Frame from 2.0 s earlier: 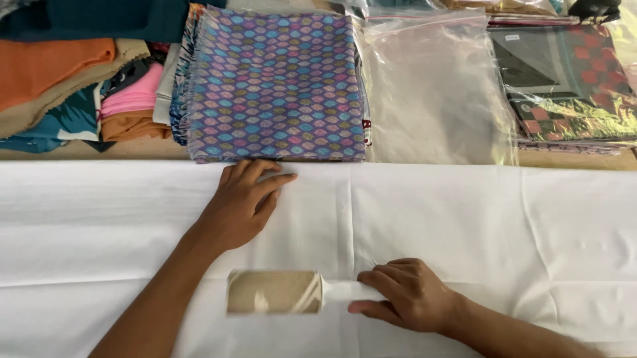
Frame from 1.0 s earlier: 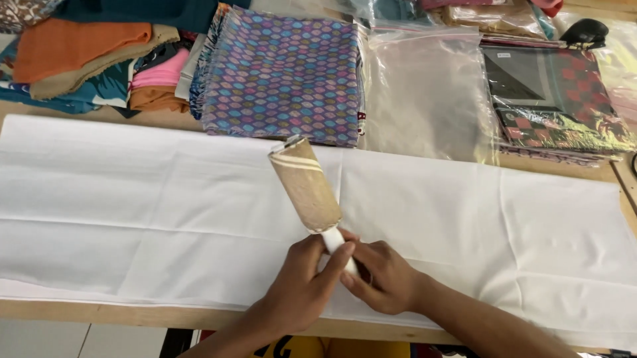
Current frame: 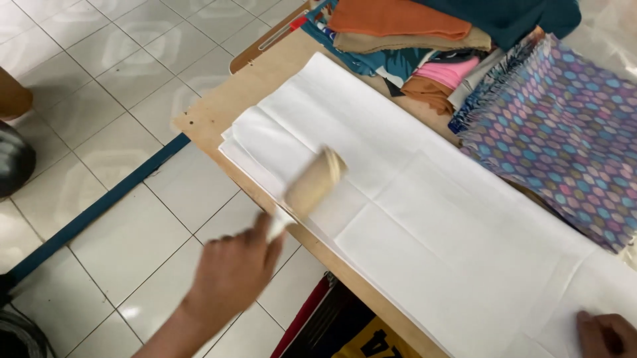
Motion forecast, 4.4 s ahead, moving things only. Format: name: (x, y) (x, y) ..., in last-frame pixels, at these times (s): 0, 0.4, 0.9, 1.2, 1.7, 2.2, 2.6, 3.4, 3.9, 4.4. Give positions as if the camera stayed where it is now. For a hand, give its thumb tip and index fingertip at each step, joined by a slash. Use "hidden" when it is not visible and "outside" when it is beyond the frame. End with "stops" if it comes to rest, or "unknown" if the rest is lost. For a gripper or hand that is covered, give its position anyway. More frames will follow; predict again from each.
lint roller with white handle: (313, 188) (259, 132) (266, 105) (402, 162) (357, 107) (335, 94) (353, 122) (366, 108) (371, 127) (332, 102)
left hand: (280, 239)/(267, 214) (245, 195)/(221, 179) (262, 149)/(241, 153) (372, 193)/(353, 185) (337, 134)/(317, 138) (315, 120)/(301, 129) (329, 164)/(306, 168) (337, 140)/(315, 148) (343, 152)/(317, 160) (308, 133)/(284, 139)
right hand: (582, 312)/(588, 335) (636, 285)/(633, 302) (611, 265)/(607, 277) (613, 267)/(613, 276) (613, 269)/(609, 282) (616, 271)/(609, 278) (615, 271)/(610, 286) (616, 273)/(613, 288) (616, 273)/(614, 286) (615, 272)/(610, 283)

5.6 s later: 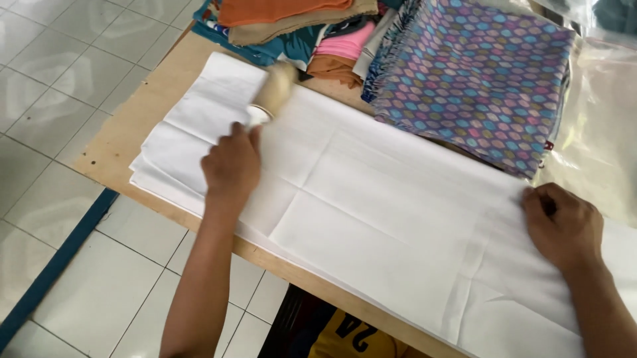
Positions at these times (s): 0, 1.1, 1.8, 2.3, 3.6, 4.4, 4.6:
lint roller with white handle: (272, 95) (160, 165) (150, 159) (182, 157) (327, 114) (154, 138) (168, 146)
left hand: (256, 129)/(242, 140) (148, 227)/(135, 238) (144, 221)/(134, 236) (170, 222)/(159, 228) (302, 150)/(280, 153) (143, 183)/(130, 200) (154, 212)/(145, 223)

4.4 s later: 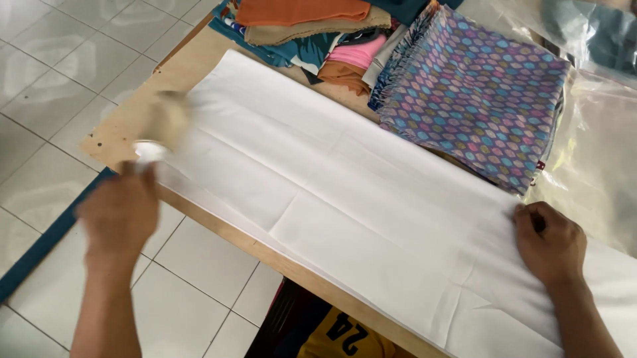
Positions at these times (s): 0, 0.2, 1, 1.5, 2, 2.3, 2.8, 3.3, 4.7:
lint roller with white handle: (164, 125) (178, 134) (123, 148) (179, 134) (215, 155) (197, 155) (174, 150) (164, 155) (384, 191)
left hand: (150, 168)/(134, 184) (159, 197)/(149, 207) (123, 209)/(106, 229) (173, 191)/(151, 208) (191, 215)/(172, 212) (181, 202)/(161, 215) (167, 195)/(143, 218) (158, 202)/(134, 226) (348, 231)/(333, 226)

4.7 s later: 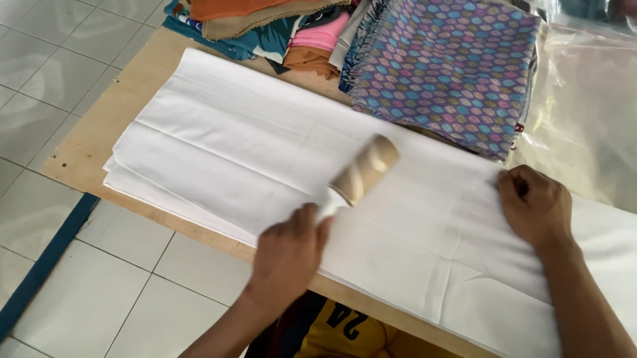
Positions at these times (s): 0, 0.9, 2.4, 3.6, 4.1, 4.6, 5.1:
lint roller with white handle: (361, 174) (282, 107) (429, 191) (81, 108) (213, 90) (173, 164) (249, 211)
left hand: (329, 220)/(315, 216) (262, 150)/(244, 162) (398, 234)/(382, 233) (87, 151)/(73, 172) (193, 128)/(175, 136) (146, 218)/(132, 221) (219, 270)/(209, 275)
right hand: (507, 175)/(506, 188) (506, 175)/(507, 188) (556, 169)/(549, 187) (526, 174)/(517, 187) (521, 174)/(518, 189) (517, 175)/(513, 183) (517, 176)/(511, 181)

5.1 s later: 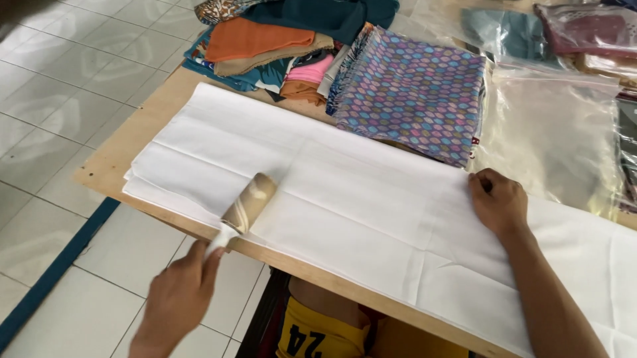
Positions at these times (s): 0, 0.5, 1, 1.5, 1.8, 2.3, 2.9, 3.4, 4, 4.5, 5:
lint roller with white handle: (247, 207) (184, 185) (177, 183) (212, 187) (217, 186) (229, 189) (509, 139) (473, 147) (475, 139) (429, 155) (175, 180)
left hand: (220, 256)/(210, 263) (166, 235)/(153, 243) (161, 230)/(152, 241) (194, 238)/(181, 248) (198, 244)/(190, 250) (211, 239)/(193, 247) (468, 179)/(467, 198) (449, 185)/(449, 199) (452, 179)/(455, 197) (408, 202)/(401, 203) (154, 225)/(132, 229)
right hand: (476, 178)/(474, 184) (476, 177)/(475, 184) (477, 178)/(477, 188) (478, 180)/(479, 187) (477, 178)/(479, 187) (476, 179)/(475, 185) (488, 198)/(503, 200) (473, 174)/(477, 181) (477, 175)/(479, 182) (460, 176)/(464, 182) (480, 179)/(483, 188)

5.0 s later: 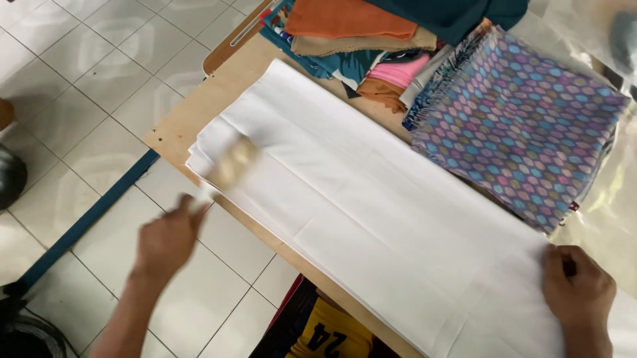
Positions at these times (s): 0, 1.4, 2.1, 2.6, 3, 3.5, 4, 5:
lint roller with white handle: (231, 167) (343, 191) (201, 138) (202, 137) (310, 182) (271, 142) (255, 120) (257, 83)
left hand: (204, 209)/(185, 208) (307, 231)/(292, 232) (190, 179)/(173, 191) (192, 179)/(173, 191) (273, 213)/(258, 201) (249, 183)/(229, 185) (241, 160)/(217, 174) (245, 121)/(224, 130)

